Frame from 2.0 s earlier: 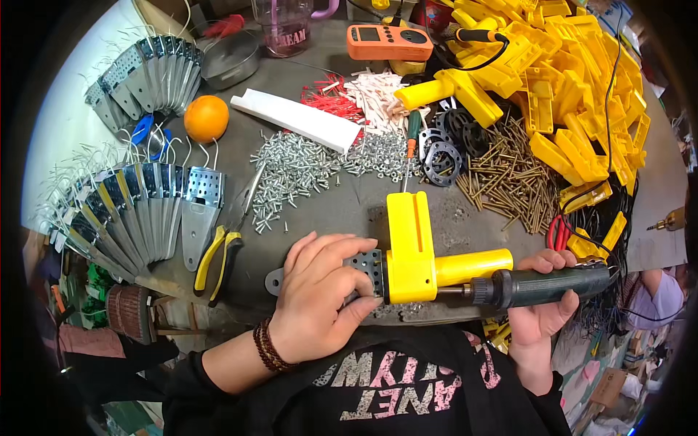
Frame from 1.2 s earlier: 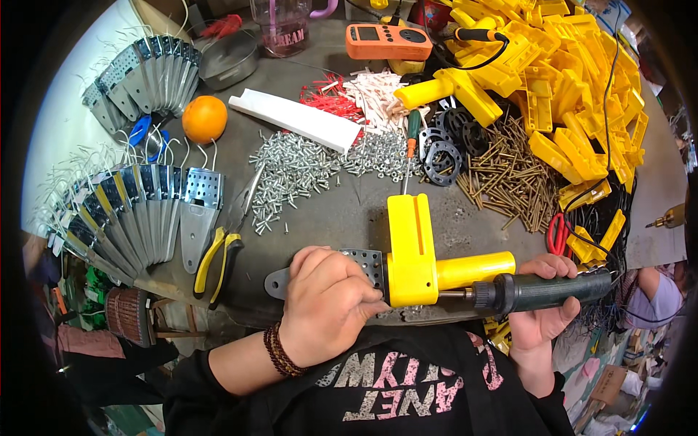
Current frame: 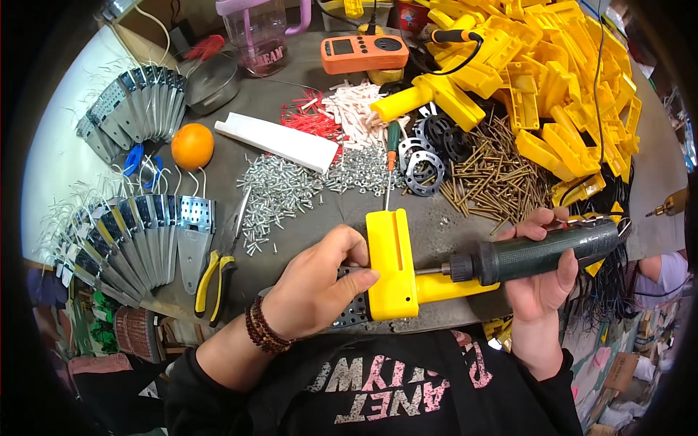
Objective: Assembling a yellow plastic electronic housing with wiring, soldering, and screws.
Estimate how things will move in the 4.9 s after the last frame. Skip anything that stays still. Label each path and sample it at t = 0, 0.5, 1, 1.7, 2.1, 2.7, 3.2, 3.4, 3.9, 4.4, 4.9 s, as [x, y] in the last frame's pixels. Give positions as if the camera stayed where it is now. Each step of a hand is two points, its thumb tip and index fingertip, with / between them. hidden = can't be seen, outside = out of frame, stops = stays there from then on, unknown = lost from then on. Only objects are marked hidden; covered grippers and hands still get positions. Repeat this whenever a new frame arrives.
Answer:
left hand: [369, 274]/[359, 259] [358, 194]/[357, 197] [355, 183]/[355, 179] [347, 286]/[343, 280] [349, 286]/[346, 273] stops
right hand: [572, 262]/[565, 205] [569, 258]/[559, 200] [570, 261]/[560, 206] [579, 258]/[566, 218] [580, 258]/[567, 202] [578, 259]/[570, 220] [575, 261]/[567, 203] [575, 261]/[568, 209] [575, 268]/[572, 214] [575, 272]/[573, 217] [575, 270]/[570, 212]

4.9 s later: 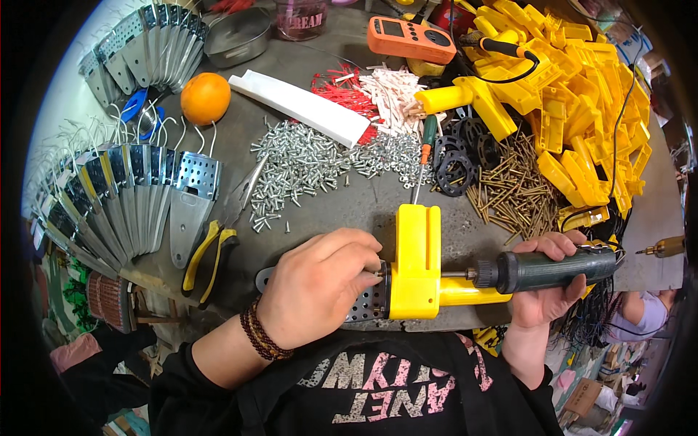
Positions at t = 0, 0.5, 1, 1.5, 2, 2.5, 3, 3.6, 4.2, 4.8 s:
dark electric screwdriver: [542, 269] [543, 270] [542, 271] [542, 269] [540, 270] [541, 271] [545, 277] [541, 273] [543, 267] [563, 270]
yellow and black needle-nose pliers: [219, 234] [219, 234] [219, 234] [219, 234] [219, 234] [219, 234] [219, 234] [219, 234] [219, 237] [263, 235]
left hand: [366, 279]/[370, 266] [366, 278]/[370, 265] [368, 280]/[370, 266] [365, 279]/[370, 264] [366, 281]/[370, 265] [370, 280]/[370, 265] [367, 288]/[370, 273] [369, 286]/[371, 277] [216, 293]/[197, 285] [257, 304]/[214, 241]
right hand: [583, 290]/[585, 236] [584, 290]/[585, 232] [583, 294]/[587, 240] [582, 293]/[587, 239] [582, 295]/[588, 235] [582, 298]/[589, 244] [587, 300]/[590, 257] [578, 296]/[586, 247] [574, 279]/[577, 223] [573, 283]/[579, 228]

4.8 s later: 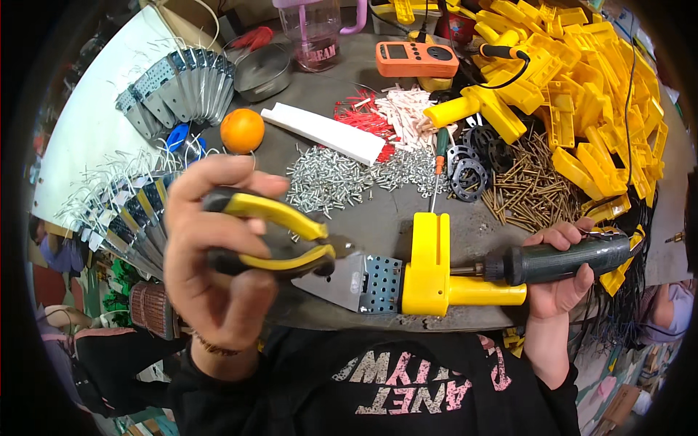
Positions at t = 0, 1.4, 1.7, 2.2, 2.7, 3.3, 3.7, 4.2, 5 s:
yellow plastic housing with metal heating plate: [425, 286] [412, 300] [406, 299] [406, 299] [407, 299] [427, 266] [430, 269] [426, 264] [426, 264]
dark electric screwdriver: [554, 261] [543, 274] [551, 279] [669, 209] [651, 223] stops
yellow and black needle-nose pliers: [284, 238] [320, 209] [268, 246] [230, 175] [262, 212] [268, 215] stops
white sheet of green dot stickers: [325, 133] [325, 133] [325, 133] [325, 133] [325, 133] [325, 134] [339, 61] [432, 240] [409, 274]
left hand: [276, 281]/[252, 245] [384, 197]/[336, 113] [318, 233]/[202, 128] [247, 168]/[191, 171] [289, 259]/[284, 244] [299, 121]/[308, 114] [299, 99]/[308, 86] [398, 332]/[427, 228] [425, 281]/[431, 276]
right hand: [587, 277]/[591, 219] [573, 292]/[578, 253] [588, 300]/[590, 260] [662, 220]/[675, 207] [468, 334]/[466, 295] [483, 280]/[483, 261] [470, 281]/[466, 267] [495, 257]/[495, 237] [449, 277]/[459, 265]

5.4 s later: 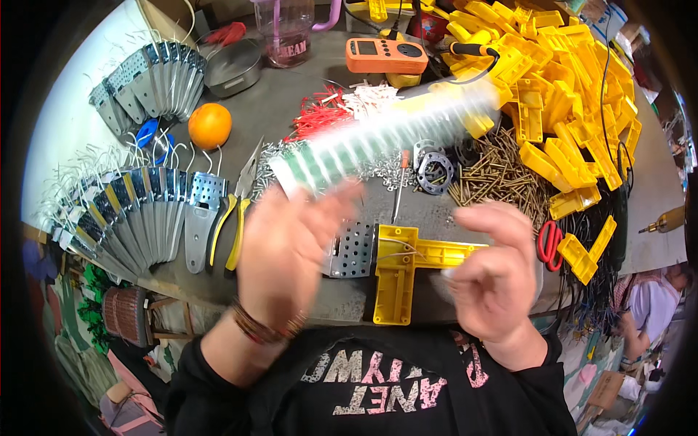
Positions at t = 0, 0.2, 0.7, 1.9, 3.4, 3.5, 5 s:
yellow plastic housing with metal heating plate: [396, 256] [396, 256] [402, 247] [384, 265] [378, 264] [378, 263] [365, 263]
white sheet of green dot stickers: [387, 136] [348, 83] stops
black power cord with plug: hidden hidden hidden hidden [645, 180] [653, 173] [536, 226]
left hand: [304, 185]/[329, 164] [351, 284]/[367, 218] [367, 267]/[367, 214] [367, 285]/[371, 256] [359, 278]/[370, 234] [361, 278]/[372, 234] [366, 125]/[374, 121]
right hand: [432, 266]/[451, 268] [426, 317]/[438, 311] [413, 323]/[409, 316] [598, 162]/[598, 159] [635, 191]/[643, 195] [644, 187]/[651, 192] [440, 308]/[438, 305]

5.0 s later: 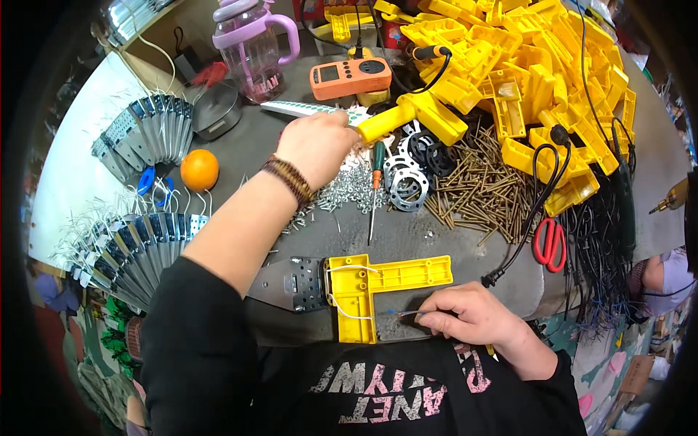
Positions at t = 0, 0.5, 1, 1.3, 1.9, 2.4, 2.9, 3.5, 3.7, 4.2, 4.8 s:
black power cord with plug: [526, 231] [530, 233] [531, 234] [530, 236] [529, 236] [520, 230] [515, 223] [510, 223] [507, 223] [506, 221] [508, 229]
small white insulating sleeves: hidden hidden hidden hidden hidden [382, 264] [379, 283] [382, 295] [382, 295] [381, 296] [408, 322]
left hand: [346, 149]/[354, 144] [341, 143]/[342, 138] [333, 141]/[348, 131] [333, 151]/[341, 146] [331, 140]/[335, 138] [390, 263]/[399, 252] [388, 291]/[395, 275] [396, 304]/[401, 288] [395, 305]/[401, 291] [394, 309]/[405, 287] [396, 326]/[410, 310]
right hand: [426, 322]/[426, 320] [437, 323]/[431, 319] [436, 322]/[427, 313] [433, 321]/[422, 308] [433, 319]/[423, 310] [431, 283]/[417, 268] [431, 302]/[430, 283] [422, 305]/[424, 295] [423, 305]/[425, 295] [417, 305]/[422, 292] [419, 330]/[419, 303]

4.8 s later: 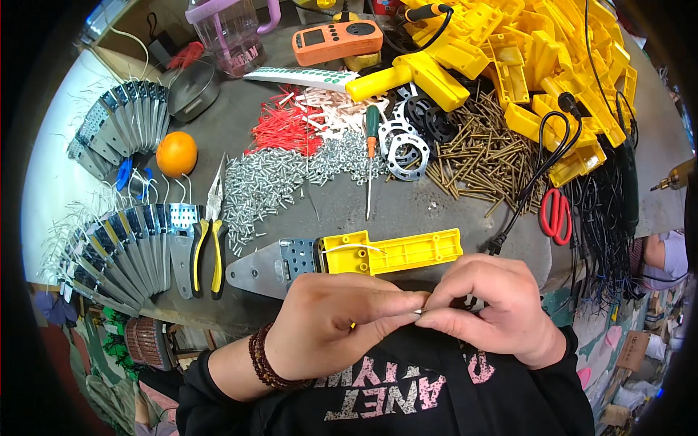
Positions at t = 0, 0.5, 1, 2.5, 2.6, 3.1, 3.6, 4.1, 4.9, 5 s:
black power cord with plug: [522, 199] [516, 206] [530, 201] [524, 204] [524, 203] [513, 202] [500, 196] [486, 193] [473, 195] [473, 195]
left hand: [401, 317]/[416, 299] [403, 330]/[411, 323] [334, 343]/[312, 340] [352, 313]/[351, 300] [346, 309]/[349, 302] [359, 288]/[353, 291] [354, 283]/[353, 273] [351, 279]/[347, 269] [347, 284]/[348, 275] [346, 283]/[346, 274]
right hand: [429, 320]/[426, 291] [420, 336]/[395, 273] [419, 316]/[416, 307] [422, 279]/[421, 277] [410, 287]/[407, 281] [397, 300]/[388, 283] [381, 296]/[399, 277] [379, 284]/[379, 267] [378, 280]/[384, 276] [379, 283]/[385, 276]

